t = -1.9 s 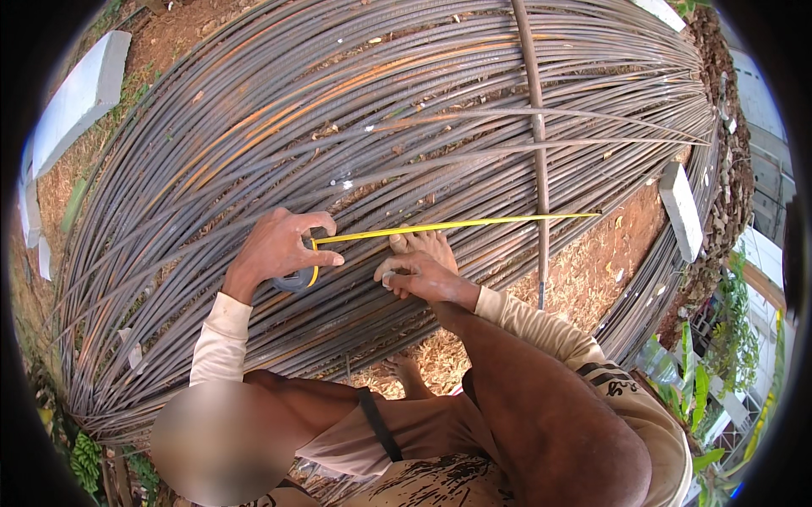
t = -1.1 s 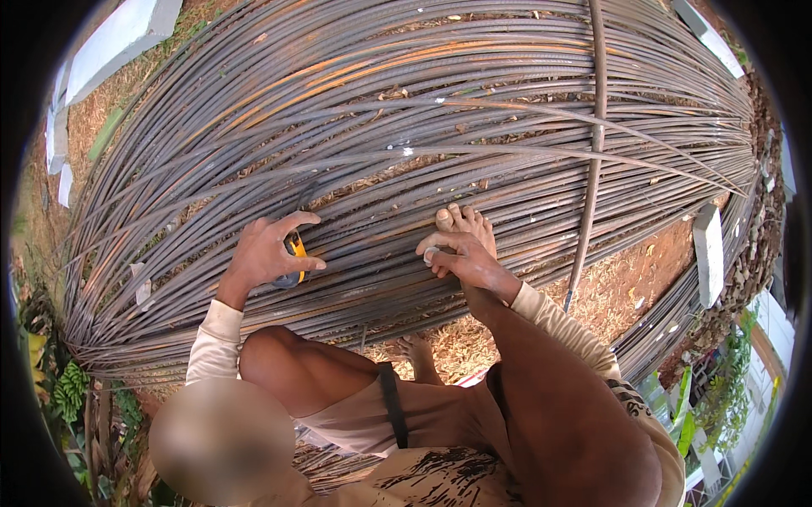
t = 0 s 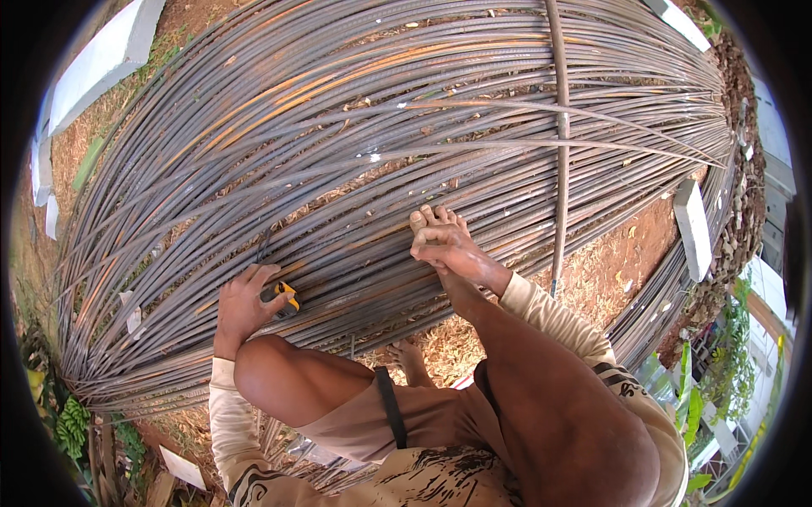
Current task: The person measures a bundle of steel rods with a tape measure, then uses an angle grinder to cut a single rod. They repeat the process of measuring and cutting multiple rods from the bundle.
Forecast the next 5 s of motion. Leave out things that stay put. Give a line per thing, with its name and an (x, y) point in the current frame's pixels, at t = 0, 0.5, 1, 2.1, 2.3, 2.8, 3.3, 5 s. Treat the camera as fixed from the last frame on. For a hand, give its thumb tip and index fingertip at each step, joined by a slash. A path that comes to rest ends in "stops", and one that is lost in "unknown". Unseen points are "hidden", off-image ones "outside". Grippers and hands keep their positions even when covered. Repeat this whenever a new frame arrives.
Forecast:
left hand: (286, 294)/(274, 265) (243, 199)/(240, 174) (236, 200)/(230, 186) (451, 176)/(468, 129) (461, 150)/(479, 89) (421, 150)/(434, 117) (416, 135)/(427, 110) (592, 258)/(605, 237)
right hand: (412, 251)/(416, 249) (540, 187)/(544, 192) (543, 188)/(554, 193) (534, 207)/(547, 203) (535, 227)/(553, 224) (504, 336)/(507, 335) (452, 415)/(452, 417) (662, 305)/(658, 311)

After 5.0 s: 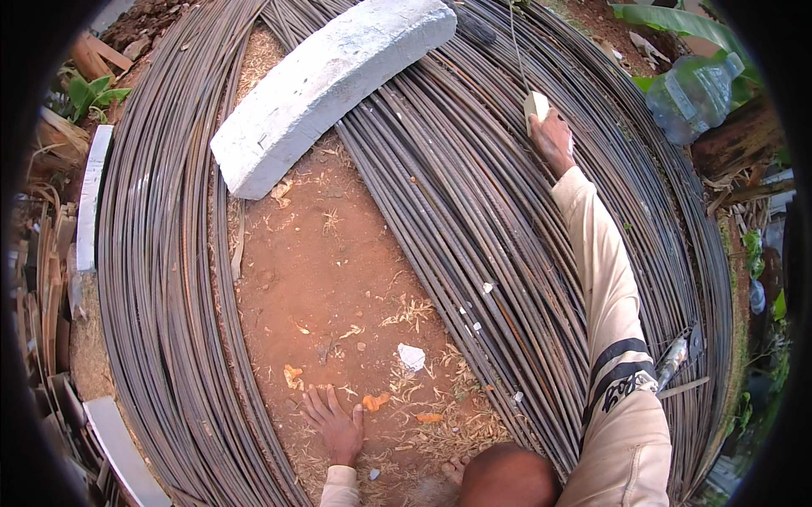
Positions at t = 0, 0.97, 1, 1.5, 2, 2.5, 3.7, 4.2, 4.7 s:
white power strip: (537, 112) (396, 382) stops
yellow and grey angle grinder: (674, 357) (674, 357) (674, 357) (674, 354) (673, 345) (638, 419) outside outside outside
left hand: (360, 408)/(327, 388) (334, 410)/(304, 392) (329, 415)/(300, 398) (321, 454)/(308, 440) (315, 458)/(307, 447) (397, 499)/(387, 463) outside outside/(337, 496) outside/(346, 497)
right hand: (531, 114)/(549, 116) (445, 452)/(467, 411) (463, 446)/(487, 406) (662, 356)/(672, 357) (670, 344)/(672, 348) (602, 452)/(641, 415) (645, 313)/(645, 305) (496, 392)/(494, 377) (398, 349)/(399, 341)

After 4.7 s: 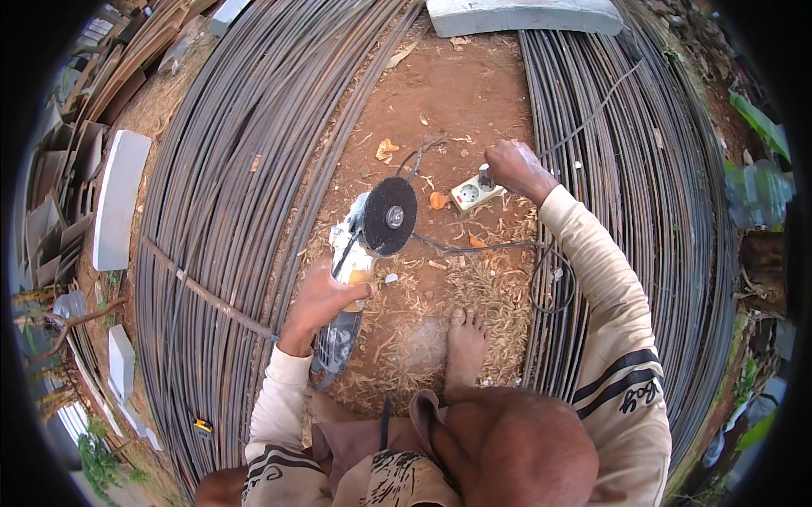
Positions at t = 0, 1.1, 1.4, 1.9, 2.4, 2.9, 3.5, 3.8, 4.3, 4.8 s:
yellow and grey angle grinder: (354, 273) (322, 291) (282, 300) (397, 246) (608, 139) hidden (263, 359) (221, 374) (212, 374) (202, 373)
long steel rod: hidden hidden hidden (181, 323) (181, 323) (181, 323) (200, 305) (208, 312) (229, 322) (231, 303)
left hand: (371, 286)/(362, 267) (291, 305)/(351, 303) (319, 289)/(371, 267) (446, 200)/(439, 212) (488, 252)/(481, 253) (160, 290)/(163, 292) (188, 332)/(184, 325) (188, 340)/(188, 336) (199, 352)/(199, 350) (207, 361)/(202, 354)
right hand: (495, 169)/(499, 165) (494, 181)/(492, 178) (490, 181)/(487, 169) (449, 256)/(443, 214) (675, 97)/(674, 87) unknown

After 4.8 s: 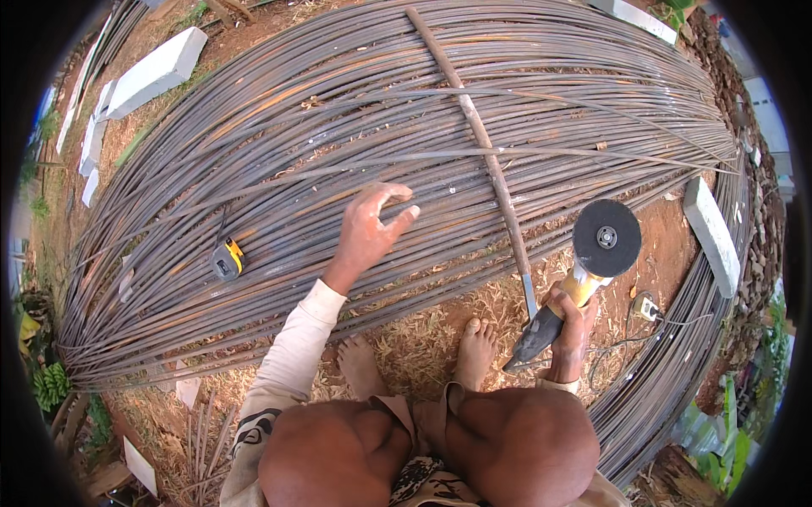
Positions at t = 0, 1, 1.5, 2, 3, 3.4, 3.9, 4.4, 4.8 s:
left hand: (417, 217)/(409, 200) (510, 369)/(515, 321) (508, 369)/(514, 324) (506, 371)/(507, 324) (499, 344)/(493, 328) (488, 334)/(479, 325) (491, 328)/(483, 316) (498, 327)/(493, 312) (499, 327)/(494, 311)
right hand: (557, 292)/(565, 279) (571, 293)/(569, 279) (569, 294)/(565, 283) (562, 298)/(560, 284) (573, 288)/(566, 281) (559, 284)/(550, 276) (553, 274)/(547, 271) (564, 279)/(556, 273) (564, 276)/(558, 272)

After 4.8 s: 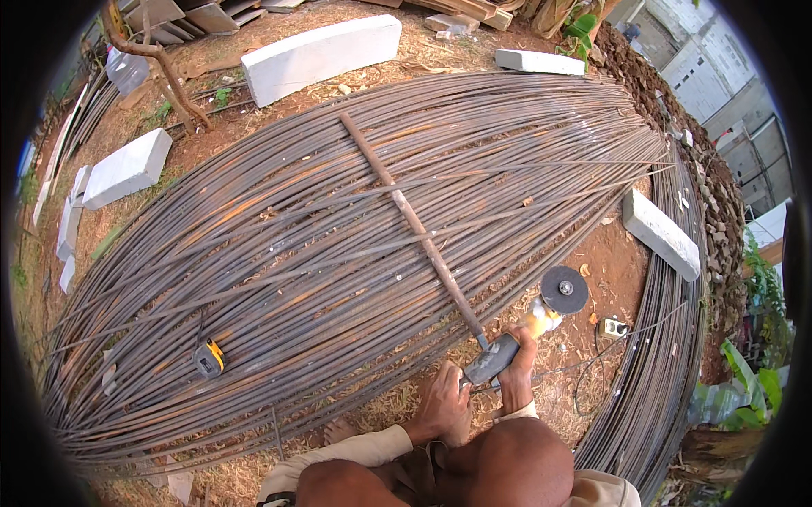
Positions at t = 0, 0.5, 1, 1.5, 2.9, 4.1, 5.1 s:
yellow and grey angle grinder: (530, 328) (531, 312) (492, 266) (491, 261) stops
long steel rod: (330, 264) (330, 264) (342, 265) (348, 261) (356, 257) stops
left hand: (468, 386)/(459, 373) (460, 373)/(449, 358) (374, 253)/(358, 251) stops
right hand: (517, 325)/(511, 324) (514, 322)/(520, 310) (483, 287)/(492, 263) (482, 281)/(490, 257) (485, 278)/(493, 252) stops

